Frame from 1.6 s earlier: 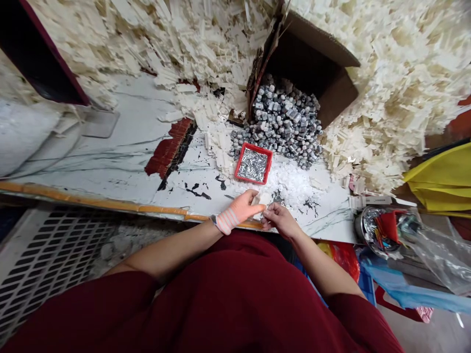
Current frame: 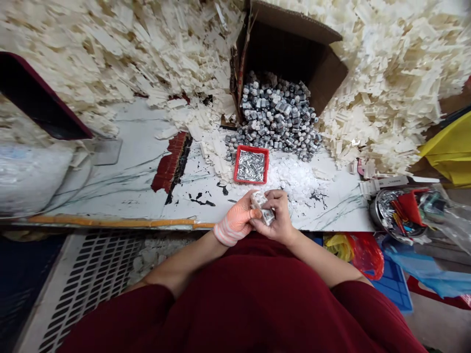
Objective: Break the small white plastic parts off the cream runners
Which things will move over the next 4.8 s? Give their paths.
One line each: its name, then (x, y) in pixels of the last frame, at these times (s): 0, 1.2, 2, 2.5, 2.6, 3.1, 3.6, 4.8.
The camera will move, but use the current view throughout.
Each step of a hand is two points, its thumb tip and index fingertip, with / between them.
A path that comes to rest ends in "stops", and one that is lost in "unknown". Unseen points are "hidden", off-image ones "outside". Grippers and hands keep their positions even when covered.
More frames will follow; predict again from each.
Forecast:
cream plastic runner piece: hidden (189, 197) (219, 210) (235, 217) (236, 217) (240, 217) (259, 217) (253, 225)
left hand: (266, 210)/(263, 200) (192, 186)/(188, 189) unknown
right hand: (250, 219)/(261, 208) (282, 202)/(278, 200) (289, 208)/(287, 205) (272, 217)/(268, 216) (278, 220)/(272, 218) (277, 205)/(272, 204) (274, 200)/(274, 201) (273, 201)/(272, 201)

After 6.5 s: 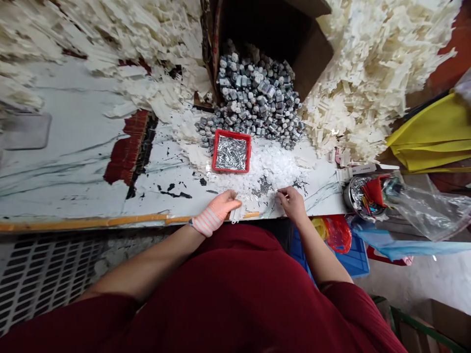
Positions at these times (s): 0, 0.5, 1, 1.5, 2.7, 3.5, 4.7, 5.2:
cream plastic runner piece: (238, 211) (246, 208) (245, 208) (243, 213) (241, 201) (246, 208) (252, 207) (255, 206)
left hand: (243, 203)/(238, 200) (251, 199)/(244, 199) (250, 199)/(244, 196) (249, 203)/(241, 200) (246, 196)/(242, 192) (249, 201)/(242, 198) (256, 201)/(252, 197) (260, 198)/(260, 195)
right hand: (275, 193)/(274, 193) (263, 192)/(261, 193) (257, 193)/(255, 193) (250, 201)/(248, 202) (248, 192)/(248, 193) (252, 191)/(252, 192) (267, 191)/(267, 194) (288, 179)/(288, 181)

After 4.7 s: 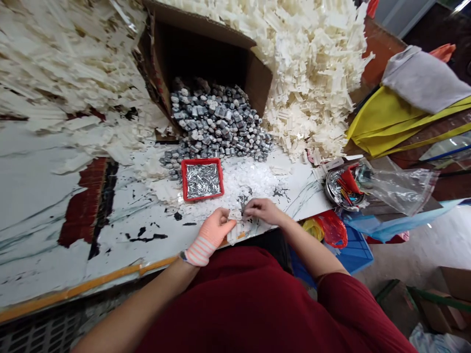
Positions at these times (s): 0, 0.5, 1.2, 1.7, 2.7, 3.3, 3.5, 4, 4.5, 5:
cream plastic runner piece: (233, 228) (237, 227) (233, 223) (222, 222) (221, 221) (216, 217) (221, 224) (227, 223) (223, 221) (218, 221)
left hand: (236, 221)/(232, 219) (240, 217)/(241, 214) (235, 222)/(238, 216) (225, 222)/(226, 216) (222, 212)/(219, 207) (219, 207)/(211, 205) (223, 213)/(220, 210) (229, 214)/(227, 210) (225, 211)/(220, 208) (218, 213)/(213, 210)
right hand: (246, 208)/(247, 210) (265, 191)/(266, 192) (233, 218)/(241, 216) (221, 218)/(229, 212) (257, 158)/(257, 157) (223, 210)/(222, 210) (264, 182)/(261, 182) (274, 165)/(274, 167) (235, 226)/(230, 225) (229, 230)/(223, 230)

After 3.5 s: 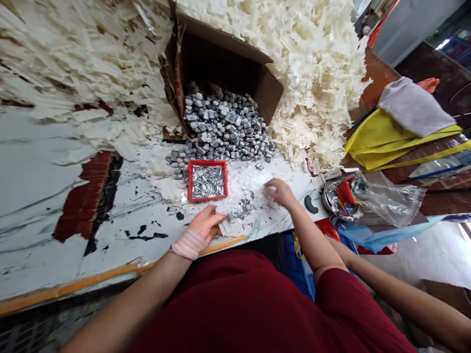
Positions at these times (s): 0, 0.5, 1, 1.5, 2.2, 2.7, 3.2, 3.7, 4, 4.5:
cream plastic runner piece: (224, 227) (230, 226) (225, 224) (221, 224) (225, 224) (224, 223) (221, 227) (223, 233) (209, 224) (213, 229)
left hand: (228, 216)/(224, 213) (233, 217)/(230, 214) (229, 215)/(223, 211) (222, 216)/(217, 213) (232, 227)/(229, 216) (229, 232)/(221, 216) (225, 233)/(223, 214) (225, 236)/(225, 215) (215, 232)/(209, 215) (221, 235)/(214, 222)
right hand: (266, 188)/(263, 187) (276, 173)/(275, 174) (239, 230)/(234, 228) (232, 234)/(227, 233) (228, 217)/(238, 220) (220, 238)/(233, 224) (228, 227)/(233, 228) (233, 230)/(236, 236) (216, 247)/(228, 232) (209, 246)/(222, 227)

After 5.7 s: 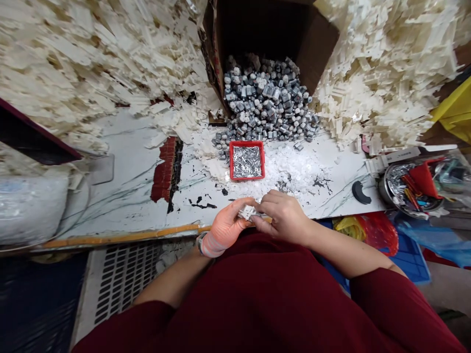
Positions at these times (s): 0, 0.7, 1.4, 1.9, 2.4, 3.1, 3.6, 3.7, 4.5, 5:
cream plastic runner piece: (247, 212) (241, 202) (202, 249) hidden hidden hidden hidden hidden hidden hidden
cream plastic runner piece: hidden hidden hidden hidden (217, 216) (252, 213) (262, 212) (262, 212) (255, 210) (261, 212)
small clear plastic block: (264, 218) (263, 206) (255, 207) hidden hidden hidden hidden hidden hidden hidden
left hand: (255, 218)/(255, 203) (241, 208)/(237, 194) (209, 231)/(218, 220) (211, 174)/(213, 165) (225, 212)/(221, 205) (256, 209)/(254, 203) (265, 205)/(259, 204) (264, 205)/(258, 204) (256, 202)/(251, 200) (263, 206)/(256, 203)
right hand: (252, 217)/(256, 215) (246, 226)/(254, 200) (249, 219)/(249, 202) (296, 190)/(297, 186) (287, 198)/(283, 196) (281, 200)/(275, 198) (267, 197)/(266, 198) (266, 198)/(265, 198) (281, 203)/(275, 201) (266, 199)/(266, 201)

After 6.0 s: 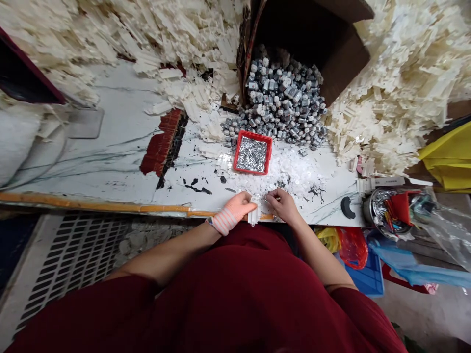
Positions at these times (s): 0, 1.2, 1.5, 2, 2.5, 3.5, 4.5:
cream plastic runner piece: (254, 211) (258, 211) (262, 211) (261, 209) (265, 205) (260, 215) (254, 188)
left hand: (257, 207)/(252, 203) (265, 206)/(256, 203) (268, 205)/(260, 202) (267, 204)/(262, 199) (270, 200)/(269, 198) (260, 211)/(264, 205) (258, 199)/(256, 193)
right hand: (267, 197)/(267, 200) (266, 198)/(265, 200) (265, 198)/(266, 199) (324, 183)/(325, 184) (275, 189)/(276, 189) (291, 157)/(294, 156) (261, 186)/(259, 184)

